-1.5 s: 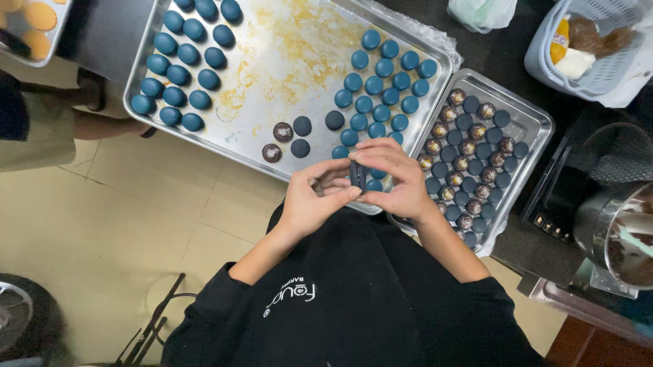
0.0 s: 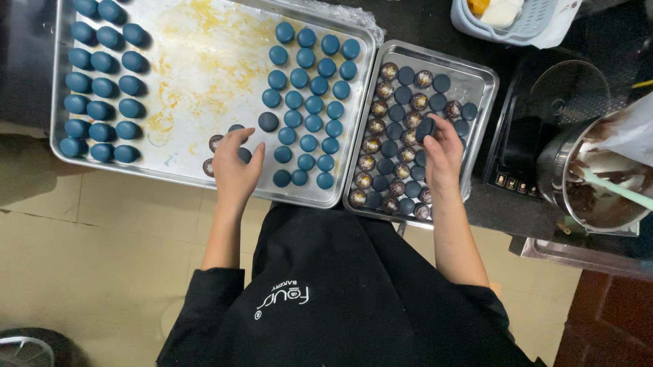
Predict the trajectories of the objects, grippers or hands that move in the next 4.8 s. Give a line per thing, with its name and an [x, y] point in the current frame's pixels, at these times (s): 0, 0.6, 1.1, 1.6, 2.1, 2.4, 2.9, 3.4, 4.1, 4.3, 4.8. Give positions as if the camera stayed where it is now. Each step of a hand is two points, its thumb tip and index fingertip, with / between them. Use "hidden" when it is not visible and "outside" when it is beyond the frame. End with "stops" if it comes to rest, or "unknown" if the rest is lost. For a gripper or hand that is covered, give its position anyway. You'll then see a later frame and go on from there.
dark navy macaron: [424, 129] [490, 110] [468, 86] [472, 88] [479, 87] stops
dark navy macaron: [268, 122] [265, 120] [252, 125] [301, 118] [438, 92] [453, 87] [458, 86] stops
plain navy macaron shell: [468, 111] [468, 111] [468, 111] [468, 111] [468, 111] [468, 111] [469, 111] [466, 110] [454, 108] stops
left hand: [263, 147]/[251, 130] [270, 133]/[261, 113] [260, 137]/[245, 116] [306, 134]/[293, 107] [434, 109]/[439, 81] [444, 101]/[451, 75] [447, 97]/[459, 71] [396, 143]/[397, 123] [369, 167]/[369, 149] [371, 167]/[370, 151] [373, 167]/[373, 152]
right hand: [427, 138]/[431, 116] [474, 119]/[499, 100] [460, 97]/[475, 75] [464, 98]/[476, 78] [473, 108]/[488, 86] [481, 126]/[495, 109] [465, 123]/[475, 106] [458, 121]/[469, 105] [447, 119]/[455, 101] stops

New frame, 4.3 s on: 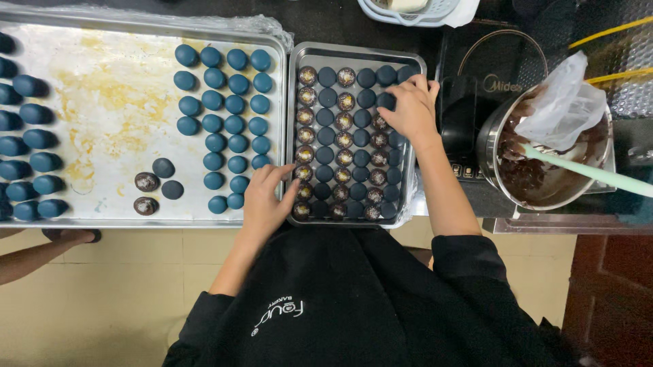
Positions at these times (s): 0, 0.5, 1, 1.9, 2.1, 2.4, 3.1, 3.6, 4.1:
plain navy macaron shell: [387, 101] [387, 98] [370, 177] [375, 186] [378, 178] [408, 106] [403, 96] stops
chocolate-filled macaron shell: hidden hidden [364, 176] [368, 184] [371, 176] [408, 107] hidden hidden hidden
plain navy macaron shell: [397, 121] [397, 121] [397, 121] [397, 121] [397, 121] [397, 121] [397, 120] [400, 117] [382, 121]
left hand: [297, 183]/[292, 167] [300, 182]/[296, 168] [356, 187]/[357, 161] [366, 195]/[367, 173] [359, 181]/[361, 163] [341, 179]/[346, 164] [336, 180]/[338, 168] [332, 182]/[333, 169] [328, 183]/[329, 170]
right hand: [380, 113]/[388, 94] [378, 109]/[389, 94] [367, 196]/[367, 161] [367, 208]/[373, 171] [374, 196]/[379, 157] [401, 118]/[413, 96] [393, 134]/[400, 116] [394, 130]/[402, 112] [383, 135]/[382, 114]

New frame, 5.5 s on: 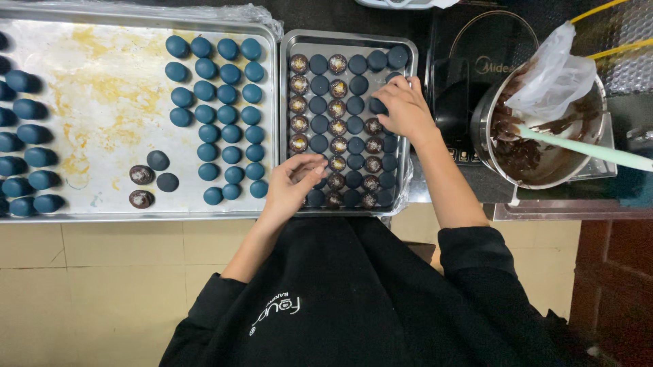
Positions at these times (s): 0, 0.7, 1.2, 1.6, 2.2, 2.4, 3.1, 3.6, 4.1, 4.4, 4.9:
plain navy macaron shell: [377, 105] [368, 173] [368, 178] [368, 176] [374, 160] [401, 110] [394, 103] stops
chocolate-filled macaron shell: hidden [361, 171] [362, 175] [362, 174] [368, 159] [399, 110] hidden hidden hidden hidden hidden
plain navy macaron shell: [390, 126] [390, 126] [390, 126] [390, 126] [390, 126] [390, 126] [390, 126] [391, 125] [377, 127] stops
left hand: [318, 170]/[321, 158] [354, 177]/[361, 161] [360, 184]/[362, 166] [359, 180]/[362, 165] [354, 171]/[357, 155] [340, 171]/[345, 155] [330, 176]/[330, 158] [328, 175]/[330, 159] [326, 175]/[328, 161] stops
right hand: [381, 119]/[375, 97] [365, 192]/[364, 157] [361, 199]/[367, 161] [360, 198]/[367, 160] [372, 174]/[382, 141] [394, 123]/[409, 99] [393, 126]/[406, 114] [385, 135]/[399, 125] [376, 139]/[388, 121] [372, 137]/[383, 119] [367, 138]/[380, 116]

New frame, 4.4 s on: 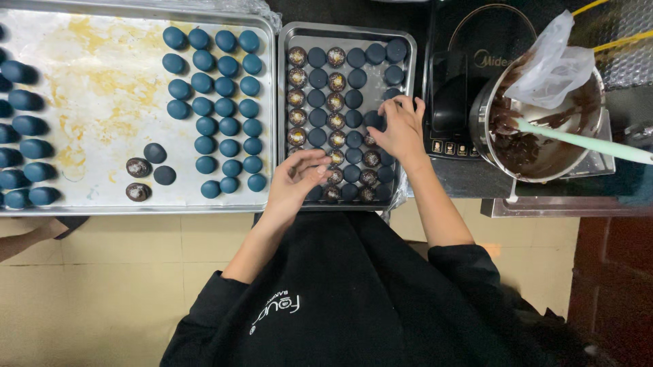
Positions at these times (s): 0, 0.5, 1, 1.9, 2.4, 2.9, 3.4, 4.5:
plain navy macaron shell: [373, 119] [372, 120] [362, 156] [368, 185] [364, 180] [392, 118] stops
chocolate-filled macaron shell: hidden hidden [355, 157] [361, 183] [357, 179] [391, 119] hidden hidden
plain navy macaron shell: [388, 138] [388, 138] [388, 138] [388, 138] [388, 138] [388, 138] [389, 138] [375, 140]
left hand: [321, 169]/[322, 154] [321, 166]/[323, 153] [337, 165]/[340, 148] [356, 193]/[359, 169] [352, 180]/[357, 163] [335, 172]/[341, 157] [327, 173]/[334, 160] [328, 171]/[335, 159]
right hand: [371, 131]/[382, 113] [365, 132]/[378, 110] [359, 174]/[371, 142] [359, 205]/[366, 169] [359, 198]/[363, 162] [386, 130]/[400, 111] [388, 149]/[398, 140] [369, 152]/[382, 136]

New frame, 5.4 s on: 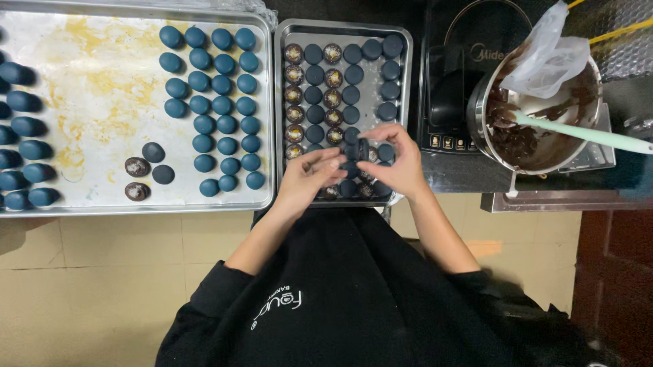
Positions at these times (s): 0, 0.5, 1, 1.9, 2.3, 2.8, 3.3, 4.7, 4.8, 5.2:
plain navy macaron shell: [363, 150] [360, 172] [361, 174] [390, 131] stops
chocolate-filled macaron shell: [358, 151] [354, 173] [355, 174] [388, 133] hidden hidden hidden hidden hidden hidden
plain navy macaron shell: [386, 152] hidden hidden hidden hidden [386, 152] [372, 155] [359, 178] stops
chocolate-filled macaron shell: [369, 154] [369, 154] [369, 154] [369, 154] [369, 154] [369, 154] hidden [352, 177] stops
left hand: [335, 162]/[339, 150] [352, 183]/[353, 161] [352, 181]/[352, 160] [335, 164]/[341, 150] [333, 164]/[339, 150] [332, 162]/[338, 151] [329, 161]/[335, 151] [347, 182]/[353, 168] stops
right hand: [358, 165]/[375, 140] [356, 191]/[358, 157] [355, 196]/[359, 156] [381, 142]/[398, 122] [380, 142]/[392, 127] [380, 164]/[389, 151] [369, 165]/[380, 149] [351, 197]/[358, 161] stops

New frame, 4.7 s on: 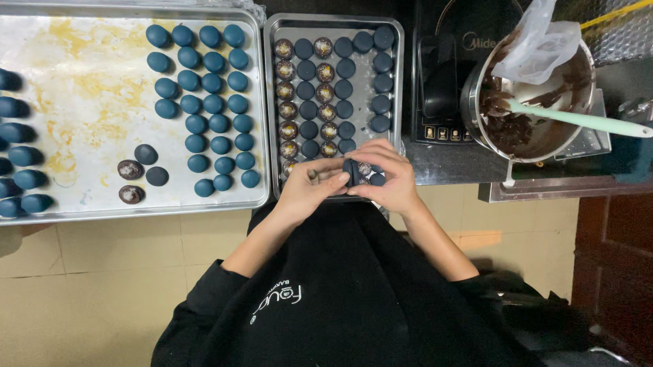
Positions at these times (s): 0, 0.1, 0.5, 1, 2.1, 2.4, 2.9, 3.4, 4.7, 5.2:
plain navy macaron shell: [354, 172] [355, 171] [356, 171] [356, 169] [379, 143] stops
plain navy macaron shell: hidden hidden hidden hidden [381, 163] [380, 164] [381, 166] [365, 168] [370, 194] [370, 192]
chocolate-filled macaron shell: [365, 168] [365, 168] [365, 168] [365, 168] [365, 168] [365, 168] [365, 168] hidden [377, 195] [377, 193]
left hand: [343, 177]/[348, 163] [344, 175]/[350, 161] [344, 176]/[349, 161] [345, 173]/[353, 159] [323, 165]/[329, 152] [324, 165]/[329, 153] [322, 163]/[328, 153] [320, 164]/[327, 153] [369, 214]/[368, 178] [369, 210]/[365, 175]
right hand: [347, 192]/[353, 155] [347, 192]/[353, 156] [347, 191]/[354, 157] [347, 189]/[355, 155] [378, 169]/[388, 155] [376, 177]/[386, 162] [375, 177]/[388, 162] [360, 178]/[371, 162] [368, 213]/[381, 182] [365, 210]/[378, 181]

